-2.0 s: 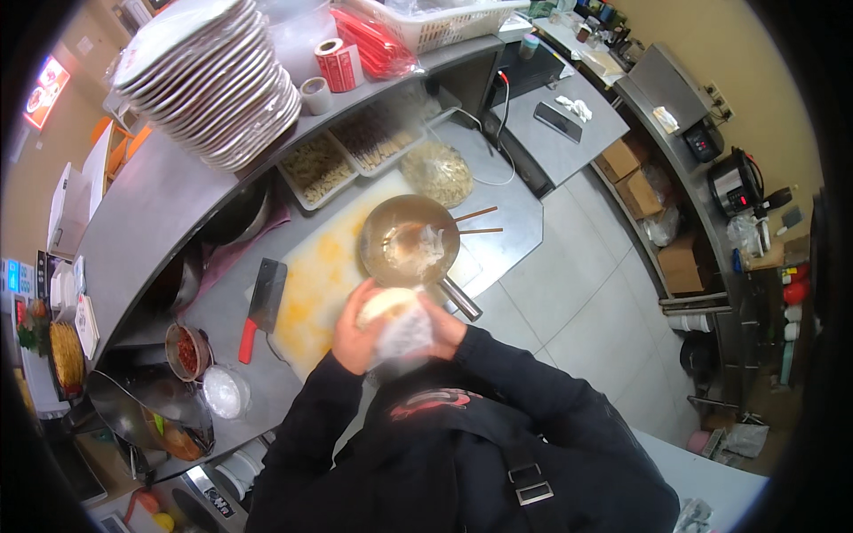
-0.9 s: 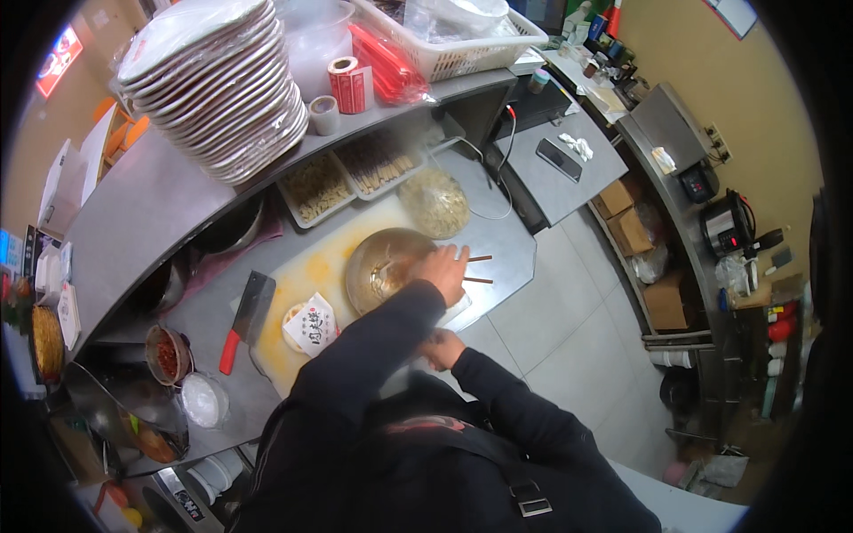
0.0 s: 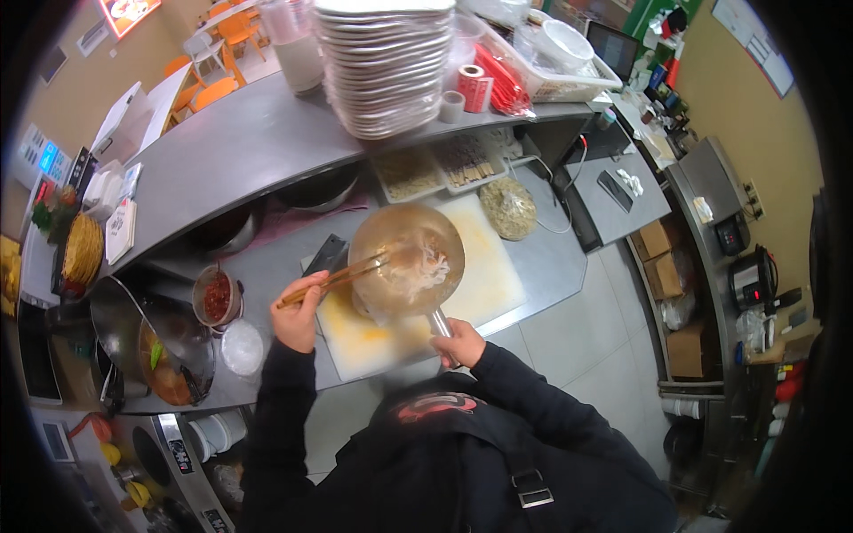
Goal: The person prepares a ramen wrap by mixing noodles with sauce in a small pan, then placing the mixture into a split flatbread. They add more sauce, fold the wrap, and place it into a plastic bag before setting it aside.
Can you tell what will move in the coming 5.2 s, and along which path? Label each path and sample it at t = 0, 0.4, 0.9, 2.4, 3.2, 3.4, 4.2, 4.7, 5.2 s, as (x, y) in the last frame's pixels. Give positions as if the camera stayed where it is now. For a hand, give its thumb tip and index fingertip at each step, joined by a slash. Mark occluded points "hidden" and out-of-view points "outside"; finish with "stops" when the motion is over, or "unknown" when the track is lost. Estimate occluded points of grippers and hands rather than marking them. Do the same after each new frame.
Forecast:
small metal pan with handle: (407, 260) (372, 272) (370, 275) (378, 266) (385, 264) (371, 271) (388, 262) (379, 265) (373, 271)
pair of wooden chopsticks: (339, 277) (310, 298) (327, 295) (313, 306) (310, 301) (329, 301) (316, 311) (318, 299) (337, 294)
clump of noodles: (418, 264) (379, 282) (377, 277) (385, 275) (382, 275) (376, 281) (391, 276) (377, 281) (379, 278)
left hand: (325, 286)/(332, 278) (303, 301)/(305, 294) (314, 305)/(315, 299) (303, 314)/(303, 307) (307, 309)/(307, 302) (314, 313)/(315, 305) (306, 311)/(306, 302) (306, 308)/(306, 300) (319, 306)/(319, 299)
right hand: (434, 341)/(435, 341) (414, 347)/(416, 347) (412, 343)/(415, 342) stops

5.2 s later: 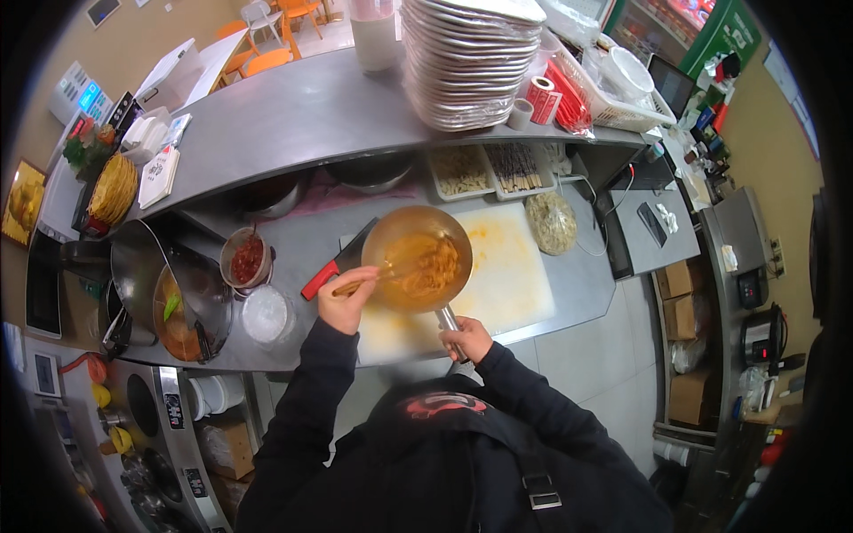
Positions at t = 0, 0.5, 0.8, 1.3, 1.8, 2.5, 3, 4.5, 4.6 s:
small metal pan with handle: (417, 260) (428, 253) (414, 258) (439, 244) (424, 255) (438, 253) (470, 256) (495, 247) (495, 247)
pair of wooden chopsticks: (381, 276) (364, 289) (375, 274) (355, 281) (375, 270) (380, 274) (452, 244) stops
clump of noodles: (429, 266) (434, 264) (422, 264) (443, 260) (431, 268) (449, 264) (474, 267) (499, 254) (499, 254)
left hand: (358, 285)/(360, 278) (353, 288)/(354, 281) (356, 287)/(358, 279) (347, 282)/(349, 275) (357, 283)/(359, 277) (362, 278)/(366, 270) (404, 292)/(403, 282) (401, 301)/(400, 295) (403, 306)/(403, 296)
right hand: (442, 334)/(443, 331) (441, 332)/(443, 329) (440, 335)/(441, 332) (442, 326)/(445, 323) (444, 333)/(446, 329) (452, 333)/(450, 330) (484, 327)/(479, 323) (432, 306)/(433, 294) (432, 309)/(428, 298)

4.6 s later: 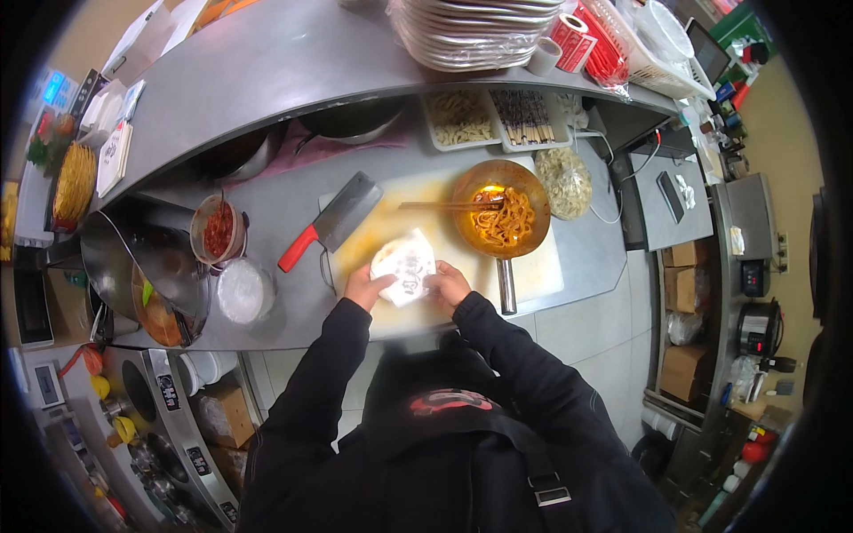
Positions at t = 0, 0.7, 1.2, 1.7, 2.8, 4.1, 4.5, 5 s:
pair of wooden chopsticks: (450, 205) (450, 205) (450, 205) (450, 205) (447, 221) (440, 240) (425, 226) (413, 203)
split flatbread in paper sleeve: (403, 268) (445, 291) (474, 302) (504, 297) (564, 285) (560, 290) (554, 275) (552, 263)
left hand: (393, 275)/(393, 262) (438, 327)/(453, 301) (469, 335)/(480, 321) (430, 294)/(428, 270) (442, 221)/(448, 215) (422, 231)/(425, 229) (396, 220)/(401, 218) (386, 194)/(391, 192)
right hand: (425, 277)/(421, 263) (501, 279)/(441, 267) (516, 288)/(463, 275) (552, 291)/(502, 272) (587, 283)/(565, 265) (587, 291)/(557, 273) (583, 280)/(553, 260) (580, 268)/(553, 249)

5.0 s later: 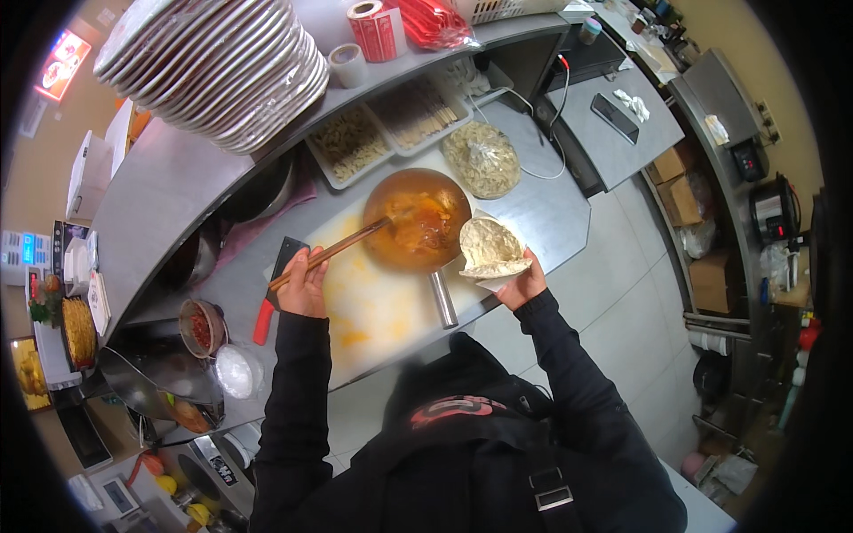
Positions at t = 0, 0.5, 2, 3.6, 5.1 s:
pair of wooden chopsticks: (331, 252) (319, 246) (225, 213) (313, 263) (326, 277)
split flatbread in paper sleeve: (493, 252) (495, 247) (481, 232) (426, 227) (460, 249)
clump of noodles: (420, 224) (417, 218) (364, 156) (430, 232) (456, 253)
left hand: (298, 257)/(305, 251) (281, 252)/(288, 245) (151, 248)/(160, 225) (274, 242)/(288, 232) (298, 262)/(312, 247)
right hand: (526, 246)/(492, 236) (525, 245)/(495, 237) (514, 228)/(480, 222) (476, 216)/(421, 210) (495, 256)/(450, 231)

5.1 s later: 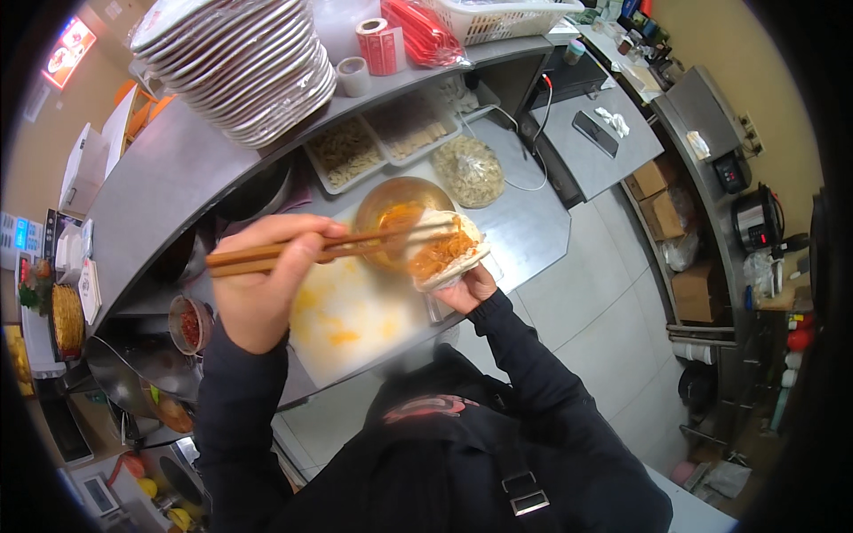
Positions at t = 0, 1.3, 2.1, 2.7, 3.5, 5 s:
pair of wooden chopsticks: (333, 247) (373, 257) (353, 269) (326, 248) (256, 166) (351, 256)
split flatbread in paper sleeve: (446, 249) (490, 263) (477, 255) (466, 246) (456, 229) (440, 233)
clump of noodles: (443, 253) (487, 264) (474, 255) (461, 243) (449, 225) (445, 223)
left hand: (306, 237)/(319, 225) (357, 266)/(362, 258) (308, 280)/(315, 274) (269, 263)/(278, 255) (126, 225)/(138, 193) (321, 253)/(336, 240)
right hand: (479, 255)/(438, 234) (515, 269)/(482, 247) (498, 262)/(473, 246) (485, 253)/(465, 238) (475, 237)/(456, 222) (463, 239)/(433, 220)

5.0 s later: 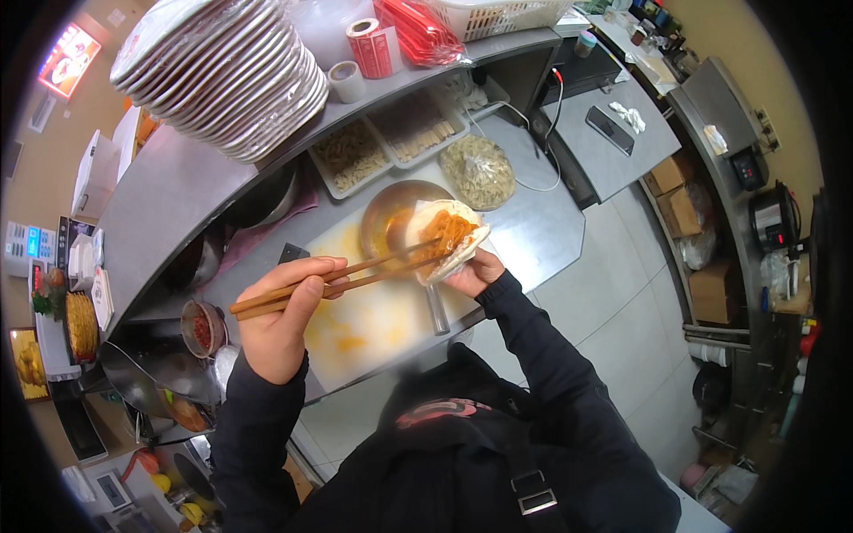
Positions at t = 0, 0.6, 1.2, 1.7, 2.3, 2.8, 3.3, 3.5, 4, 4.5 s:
pair of wooden chopsticks: (341, 278) (369, 275) (379, 273) (364, 276) (374, 274) (380, 264) (372, 284) (368, 286) (350, 269) (341, 278)
split flatbread in paper sleeve: (446, 240) (511, 234) (518, 249) (508, 250) (505, 249) (501, 251) (498, 253) (495, 252) (472, 251) (478, 249)
clump of noodles: (446, 235) (507, 234) (515, 249) (505, 250) (502, 250) (498, 252) (494, 253) (492, 253) (469, 248) (477, 249)
left hand: (310, 277)/(326, 262) (354, 271)/(361, 268) (363, 269)/(368, 263) (352, 278)/(359, 271) (360, 279)/(368, 270) (366, 270)/(374, 265) (341, 284)/(347, 281) (333, 289)/(340, 286) (297, 280)/(309, 272) (317, 282)/(327, 272)
right hand: (470, 247)/(440, 226) (534, 247)/(503, 217) (540, 261)/(511, 233) (530, 261)/(501, 235) (527, 259)/(498, 234) unknown

